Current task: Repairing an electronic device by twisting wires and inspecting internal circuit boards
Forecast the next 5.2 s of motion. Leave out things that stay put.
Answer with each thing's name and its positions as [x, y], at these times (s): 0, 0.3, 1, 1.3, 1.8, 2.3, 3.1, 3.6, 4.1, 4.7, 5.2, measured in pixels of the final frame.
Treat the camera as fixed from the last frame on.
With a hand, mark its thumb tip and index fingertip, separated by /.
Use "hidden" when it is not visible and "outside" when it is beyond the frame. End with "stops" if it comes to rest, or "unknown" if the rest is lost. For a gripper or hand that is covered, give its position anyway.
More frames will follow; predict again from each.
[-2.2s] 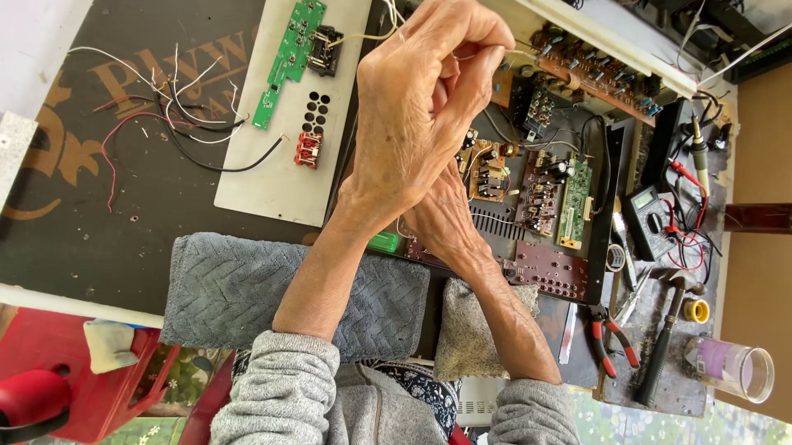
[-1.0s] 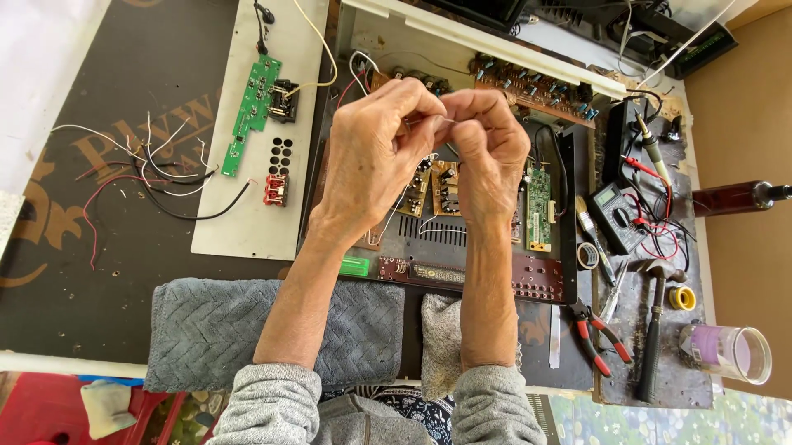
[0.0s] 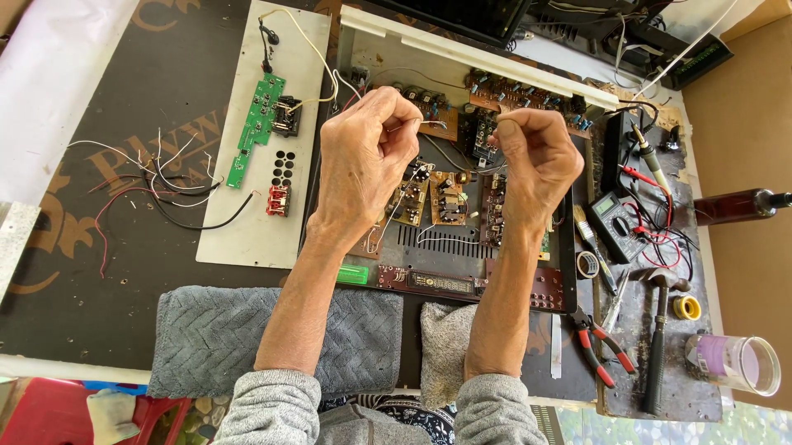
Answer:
thin white wire: [429, 122] [432, 123] [421, 134] [412, 132] [420, 132] [414, 131] [411, 129] [413, 127] [414, 131] [416, 128] [435, 129]
thin red wire: [351, 99] [354, 99] [348, 108] [346, 105] [346, 106] [346, 105] [347, 105] [348, 103] [347, 107] [348, 107] [344, 116]
left hand: [413, 119]/[416, 129] [419, 119]/[419, 131] [434, 130]/[440, 139] [430, 133]/[428, 140] [429, 131]/[432, 138] [426, 136]/[425, 139] [428, 133]/[425, 139] [427, 131]/[428, 136] [431, 134]/[427, 139] [421, 127]/[424, 133] [437, 130]/[435, 137]
right hand: [500, 119]/[502, 123] [438, 130]/[449, 114] [469, 128]/[451, 149] [432, 134]/[439, 119] [450, 126]/[448, 131] [436, 128]/[443, 127] [437, 127]/[446, 125] [451, 126]/[458, 120] [443, 126]/[446, 130] [451, 126]/[454, 125] [462, 131]/[458, 135]

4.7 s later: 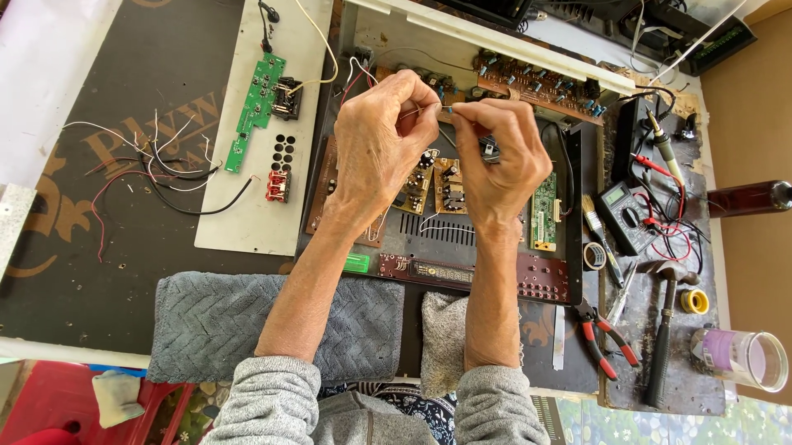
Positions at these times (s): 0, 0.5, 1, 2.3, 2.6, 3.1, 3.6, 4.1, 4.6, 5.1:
thin white wire: [421, 110] [441, 111] [452, 108] [424, 121] [426, 119] [430, 118] [438, 113] [449, 114] [433, 112] [444, 110]
thin red wire: [349, 87] [345, 96] [340, 100] stops
left hand: [427, 110]/[429, 116] [443, 113]/[441, 120] [454, 115]/[453, 125] [438, 120]/[437, 125] [436, 118]/[437, 122] [437, 119]/[439, 122] [437, 120]/[442, 121] [448, 119]/[447, 127] [437, 115]/[438, 120] [433, 114]/[437, 121]
right hand: [458, 109]/[461, 108] [469, 114]/[465, 118] [467, 109]/[471, 107] [470, 104]/[470, 109] [460, 105]/[457, 108] [459, 107]/[457, 108] [459, 106]/[458, 108] [468, 119]/[468, 120] [476, 108]/[486, 106] [454, 105]/[459, 106]

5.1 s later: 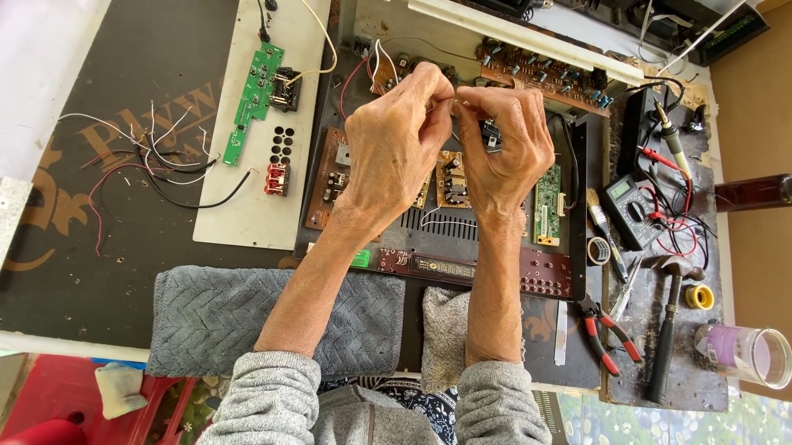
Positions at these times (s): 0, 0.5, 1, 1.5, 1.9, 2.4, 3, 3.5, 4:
thin white wire: [448, 99] [449, 98] [414, 64] [402, 68] [384, 73] [415, 59] [451, 61] [439, 50] [441, 53]
left hand: [436, 103]/[440, 110] [437, 102]/[442, 111] [468, 103]/[465, 111] [456, 107]/[449, 119] [450, 109]/[448, 118] [452, 108]/[448, 118] [458, 109]/[452, 120] [458, 114]/[453, 123] [445, 118]/[445, 124]
right hand: [458, 94]/[463, 95] [467, 97]/[470, 100] [473, 105]/[480, 101] [465, 113]/[468, 106] [479, 103]/[485, 108] [469, 104]/[471, 108] [473, 103]/[474, 110] [470, 107]/[471, 111] [474, 117]/[475, 117]

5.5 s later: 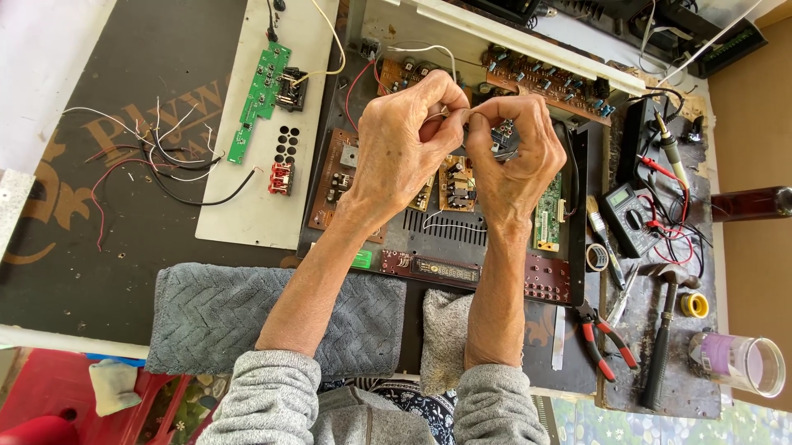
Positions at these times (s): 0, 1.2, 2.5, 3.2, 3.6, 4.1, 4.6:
thin white wire: [448, 54] [463, 70] [454, 71] [437, 76] [459, 60] [468, 125] [452, 126]
left hand: [463, 116]/[456, 124] [466, 113]/[461, 122] [471, 118]/[468, 120] [479, 119]/[478, 123] [477, 111]/[477, 118] [459, 111]/[457, 122] [441, 76]/[439, 91]
right hand: [486, 116]/[481, 122] [481, 104]/[481, 110] [476, 115]/[477, 110] [498, 109]/[479, 113] [522, 99]/[506, 88] [492, 103]/[475, 97] [490, 101]/[469, 98]

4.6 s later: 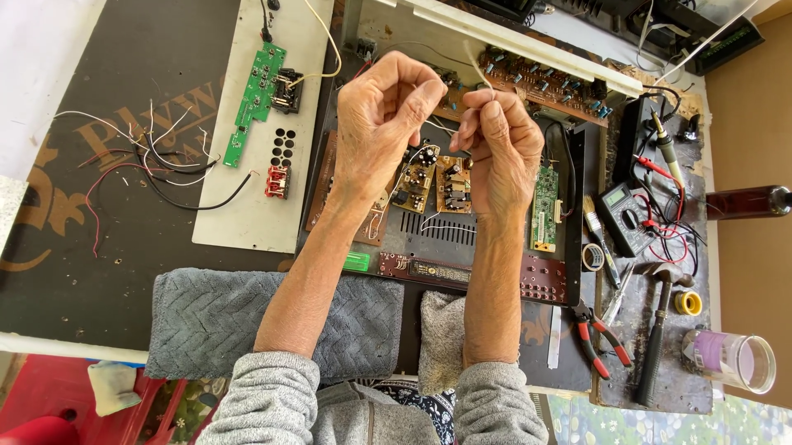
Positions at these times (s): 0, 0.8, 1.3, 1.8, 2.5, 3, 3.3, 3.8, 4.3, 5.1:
thin white wire: [450, 131] [446, 135] [433, 123] [445, 100] [453, 133] [419, 131] [414, 128] [412, 132] [352, 159] [392, 80]
brown circuit board with heatsinks: [328, 180] [328, 180] [328, 180] [328, 180] [328, 180] [328, 180] [347, 224] [350, 225] [353, 171] [461, 62]
left hand: [439, 83]/[437, 98] [390, 69]/[413, 78] [438, 103]/[425, 74] [424, 93]/[428, 93] [444, 135]/[447, 130] [385, 77]/[391, 78] [375, 73]/[381, 68] [372, 76]/[381, 84] [348, 70]/[358, 77] [386, 72]/[389, 78]
right hand: [488, 106]/[467, 103] [486, 112]/[468, 108] [440, 123]/[449, 115] [437, 113]/[450, 109] [440, 133]/[442, 130] [356, 189]/[376, 178] [358, 185]/[361, 169] [359, 200]/[366, 183] [406, 176]/[401, 150] [449, 120]/[477, 89]

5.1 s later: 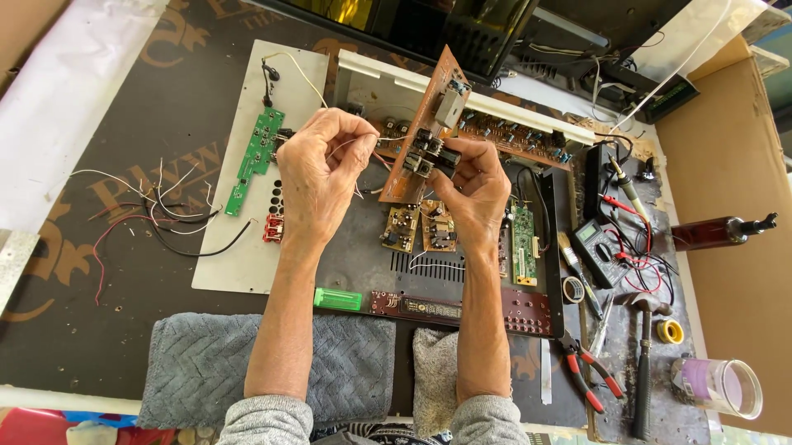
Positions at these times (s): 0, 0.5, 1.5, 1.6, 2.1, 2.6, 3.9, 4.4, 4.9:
thin white wire: [377, 138] [363, 142] [369, 152] [367, 152] [373, 160] [380, 161] [379, 164] stops
brown circuit board with heatsinks: [428, 127] [445, 122] [462, 115] [463, 115] [466, 120] stops
left hand: [372, 133]/[375, 138] [379, 139]/[381, 139] [388, 153]/[388, 154] [387, 149]/[389, 151] [395, 157]/[397, 161] [395, 152]/[398, 164] [406, 161]/[407, 169] [415, 169]/[415, 172] [415, 171]/[413, 168]
right hand: [427, 170]/[450, 143] [437, 164]/[464, 140] [451, 156]/[477, 136] stops

